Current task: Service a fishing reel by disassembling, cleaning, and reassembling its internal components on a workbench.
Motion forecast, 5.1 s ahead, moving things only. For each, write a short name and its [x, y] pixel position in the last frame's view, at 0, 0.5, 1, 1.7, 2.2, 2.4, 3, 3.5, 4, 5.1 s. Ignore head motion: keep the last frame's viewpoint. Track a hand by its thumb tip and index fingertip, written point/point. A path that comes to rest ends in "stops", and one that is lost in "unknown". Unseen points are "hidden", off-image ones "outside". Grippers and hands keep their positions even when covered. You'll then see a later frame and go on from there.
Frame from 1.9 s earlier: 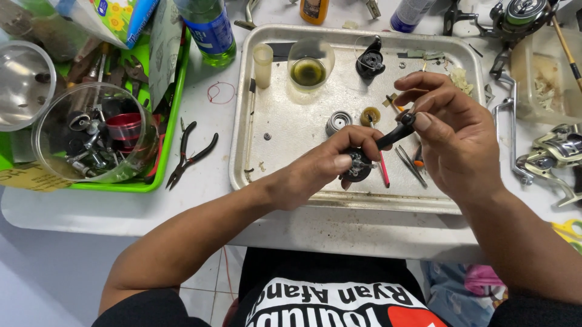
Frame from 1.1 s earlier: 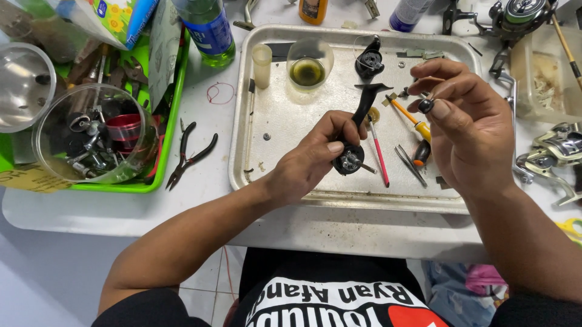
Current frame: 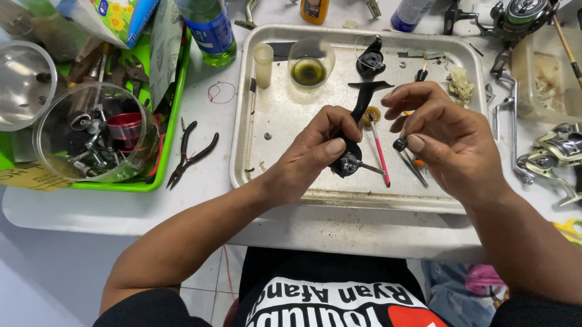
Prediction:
black fishing reel body: [346, 153] [343, 155] [336, 155] [335, 154] [337, 150] [336, 149] [336, 149] [336, 149] [334, 151] [335, 140]
small black round reel part: [400, 144] [396, 146] [390, 147] [384, 152] [377, 153] [375, 154] [374, 155] [374, 157] [374, 158] [375, 168]
left hand: [341, 144]/[354, 138] [335, 167]/[348, 146] [325, 160]/[338, 145] [327, 162]/[336, 143] [325, 158]/[337, 137] [324, 158]/[337, 136] [323, 152]/[336, 134] [325, 155]/[335, 134] [324, 155]/[330, 138] [333, 152]/[339, 132]
right hand: [410, 141]/[408, 139] [405, 142]/[404, 140] [400, 144]/[399, 142] [395, 146]/[392, 146] [386, 149]/[383, 147] [385, 149]/[383, 149] [385, 151]/[383, 150] [384, 152]/[382, 151] [383, 153]/[382, 153] [384, 163]/[383, 162]

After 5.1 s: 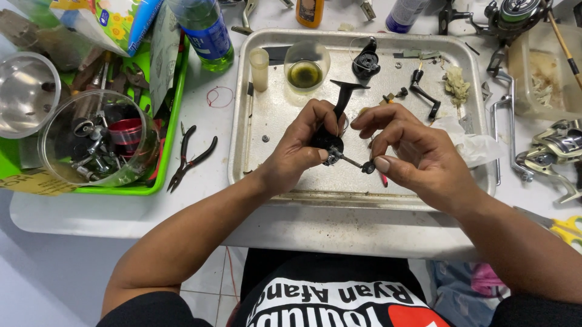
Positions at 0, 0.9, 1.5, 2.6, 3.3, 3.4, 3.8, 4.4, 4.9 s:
black fishing reel body: [328, 141] [333, 143] [335, 145] [333, 145] [334, 145] [331, 142] [315, 122] [316, 115] [309, 102]
small black round reel part: [368, 167] [350, 160] [347, 160] [342, 159] [342, 157] [339, 155] hidden hidden hidden
black reel rotor with bail wire: [366, 64] [366, 64] [366, 64] [366, 64] [366, 64] [366, 64] [366, 64] [364, 63] [371, 47]
left hand: [326, 153]/[332, 133] [332, 159]/[342, 137] [337, 173]/[345, 137] [330, 161]/[343, 133] [333, 157]/[340, 132] [332, 153]/[339, 129] [303, 115]/[314, 99] [308, 115]/[299, 91] [319, 111]/[302, 70]
right hand: [377, 162]/[376, 162] [358, 156]/[360, 157] [352, 157]/[356, 152] [351, 157]/[350, 148] [350, 161]/[353, 142] [347, 163]/[352, 145] [396, 111]/[390, 130] [373, 84]/[353, 21] [377, 68]/[372, 2]

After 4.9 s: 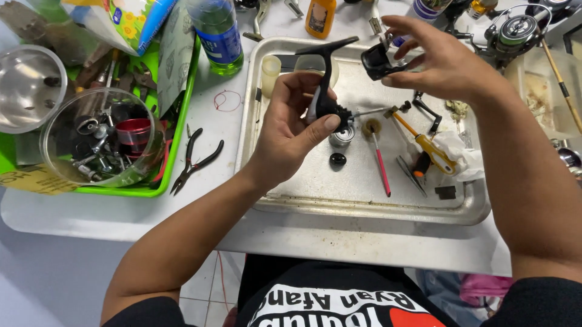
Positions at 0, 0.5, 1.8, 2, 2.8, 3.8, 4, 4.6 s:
black fishing reel body: [325, 111] [339, 124] [344, 120] [344, 121] [351, 136] [353, 135] [337, 117] [328, 107]
black reel rotor with bail wire: [382, 62] [405, 114] [384, 131] [384, 129] [380, 141] [386, 144] [376, 117] [363, 100]
left hand: [334, 121]/[320, 80] [356, 144]/[334, 98] [358, 142]/[343, 99] [357, 141]/[349, 96] [364, 158]/[357, 132] [358, 160]/[357, 120] [348, 143]/[336, 100] [342, 133]/[322, 91]
right hand: [386, 82]/[384, 20] [437, 128]/[391, 66] [378, 160]/[390, 105] [374, 151]/[376, 109] [378, 151]/[374, 133] [388, 153]/[382, 132] [417, 123]/[391, 102] [454, 120]/[454, 113]

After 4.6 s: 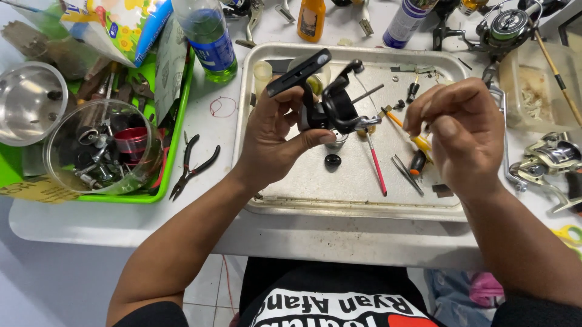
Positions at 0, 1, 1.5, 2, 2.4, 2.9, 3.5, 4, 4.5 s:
black fishing reel body: [312, 113] [329, 130] [328, 137] [332, 131] [333, 134] [332, 128] [333, 131] stops
black reel rotor with bail wire: [343, 104] [357, 135] [356, 144] [360, 143] [360, 142] [361, 143] [360, 135] [360, 144] [359, 148]
left hand: [328, 138]/[304, 97] [340, 153]/[332, 119] [340, 159]/[339, 124] [342, 153]/[338, 120] [343, 154]/[341, 126] [343, 151]/[339, 119] [342, 149]/[339, 121] [345, 156]/[346, 123] [339, 145]/[342, 120]
right hand: [437, 120]/[437, 113] [363, 156]/[359, 136] [360, 150]/[345, 126] [373, 162]/[361, 121] [362, 162]/[352, 132] [366, 136]/[346, 145] [358, 152]/[353, 127] [366, 147]/[361, 145] [355, 152]/[352, 147]

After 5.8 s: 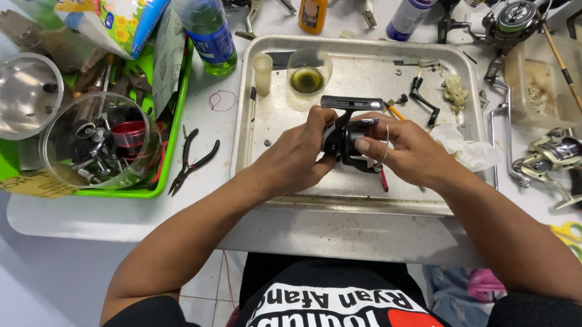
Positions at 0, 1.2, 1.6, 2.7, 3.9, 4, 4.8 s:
black fishing reel body: [335, 138] [306, 106] [306, 106] [312, 113] [311, 132] [309, 130] [322, 124]
black reel rotor with bail wire: [358, 144] [334, 100] [334, 102] [432, 61] [360, 67] stops
left hand: [329, 154]/[334, 124] [327, 130]/[311, 96] [328, 129]/[314, 94] [330, 137]/[315, 101] [324, 164]/[321, 118] [320, 162]/[319, 118] [310, 141]/[334, 109]
right hand: [358, 144]/[353, 151] [417, 109]/[401, 111] [404, 117]/[400, 121] [430, 78]/[457, 21] [349, 85]/[357, 31] [348, 84]/[357, 32] [358, 121]/[361, 111]

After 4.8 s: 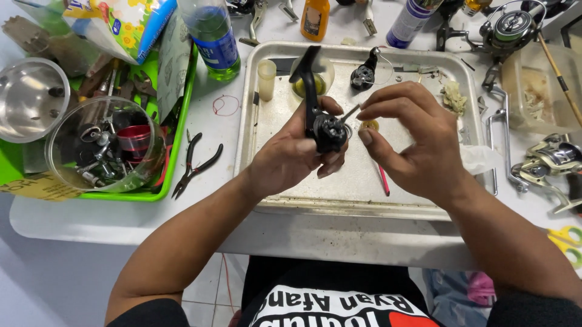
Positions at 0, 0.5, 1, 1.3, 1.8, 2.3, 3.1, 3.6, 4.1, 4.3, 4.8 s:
black fishing reel body: [326, 130] [343, 118] [343, 116] [340, 116] [353, 110] [361, 120] [311, 117] [301, 112] [298, 124] [301, 125] [319, 120]
yellow screwdriver: [421, 141] [421, 141] [421, 141] [421, 141] [421, 141] [421, 141] [424, 138] [425, 137] [434, 125] [456, 108] [396, 121]
left hand: [315, 146]/[338, 116] [323, 117]/[347, 87] [329, 127]/[349, 92] [328, 127]/[344, 82] [330, 116]/[344, 73] [331, 130]/[351, 103] [302, 89]/[323, 92] [295, 88]/[309, 87] [297, 94]/[316, 95] [300, 97]/[317, 96] [317, 113]/[325, 92]
right hand: [360, 128]/[363, 118] [366, 123]/[372, 115] [369, 123]/[371, 122] [375, 121]/[382, 127] [353, 132]/[354, 119] [352, 137]/[355, 122] [385, 106]/[379, 77] [407, 134]/[434, 133] [425, 131]/[437, 123] [440, 118]/[438, 99] [400, 150]/[377, 107]

